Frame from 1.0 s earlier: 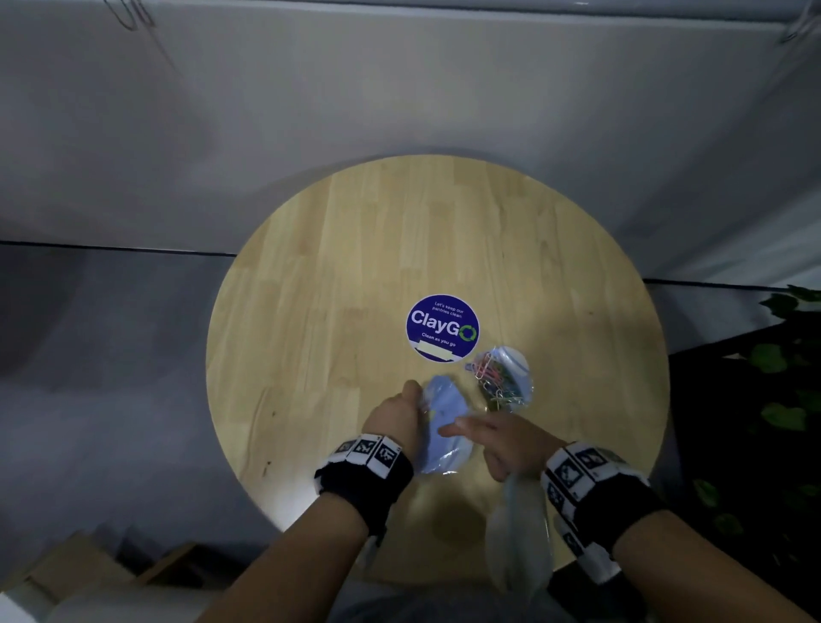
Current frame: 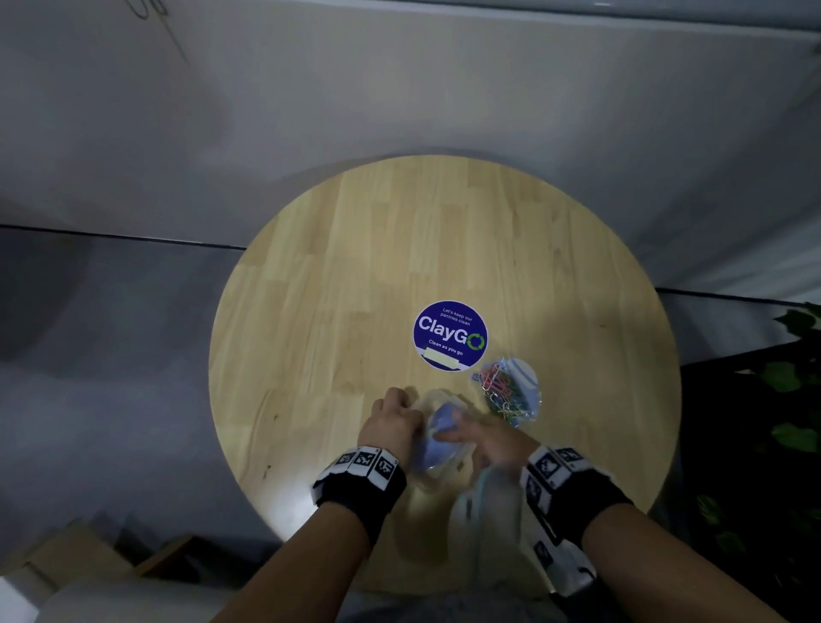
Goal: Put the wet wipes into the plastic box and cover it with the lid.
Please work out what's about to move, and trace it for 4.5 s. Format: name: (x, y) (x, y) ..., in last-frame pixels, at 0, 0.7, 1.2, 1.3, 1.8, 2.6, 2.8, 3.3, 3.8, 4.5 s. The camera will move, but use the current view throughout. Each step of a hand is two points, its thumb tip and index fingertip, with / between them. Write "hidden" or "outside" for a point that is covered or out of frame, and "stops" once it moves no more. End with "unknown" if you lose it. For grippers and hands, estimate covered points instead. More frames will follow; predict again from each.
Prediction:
blue wet wipes pack: (441, 434) (442, 434) (442, 434) (442, 434) (442, 434) (434, 428) (435, 429) (436, 427) (434, 427) (436, 415)
clear plastic box: (440, 437) (444, 431) (442, 433) (441, 434) (436, 438) (435, 431) (436, 431) (436, 430) (435, 428) (436, 417)
clear lid with green rim: (491, 530) (465, 449) (458, 440) (457, 440) (445, 442) (435, 423) (436, 425) (436, 423) (436, 423) (436, 412)
left hand: (415, 428)/(417, 420) (418, 439)/(420, 427) (419, 436)/(425, 431) (410, 431)/(428, 428) (425, 469)/(400, 467) (393, 422)/(381, 434) (401, 434)/(393, 422) (406, 434)/(398, 419) (407, 433)/(402, 394) (412, 426)/(400, 407)
right hand: (447, 414)/(439, 435) (478, 438)/(489, 400) (464, 421)/(463, 372) (462, 422)/(462, 376) (449, 424)/(454, 383) (458, 405)/(469, 393) (457, 406)/(465, 398) (455, 395)/(467, 390) (459, 391)/(461, 391) (457, 434)/(460, 426)

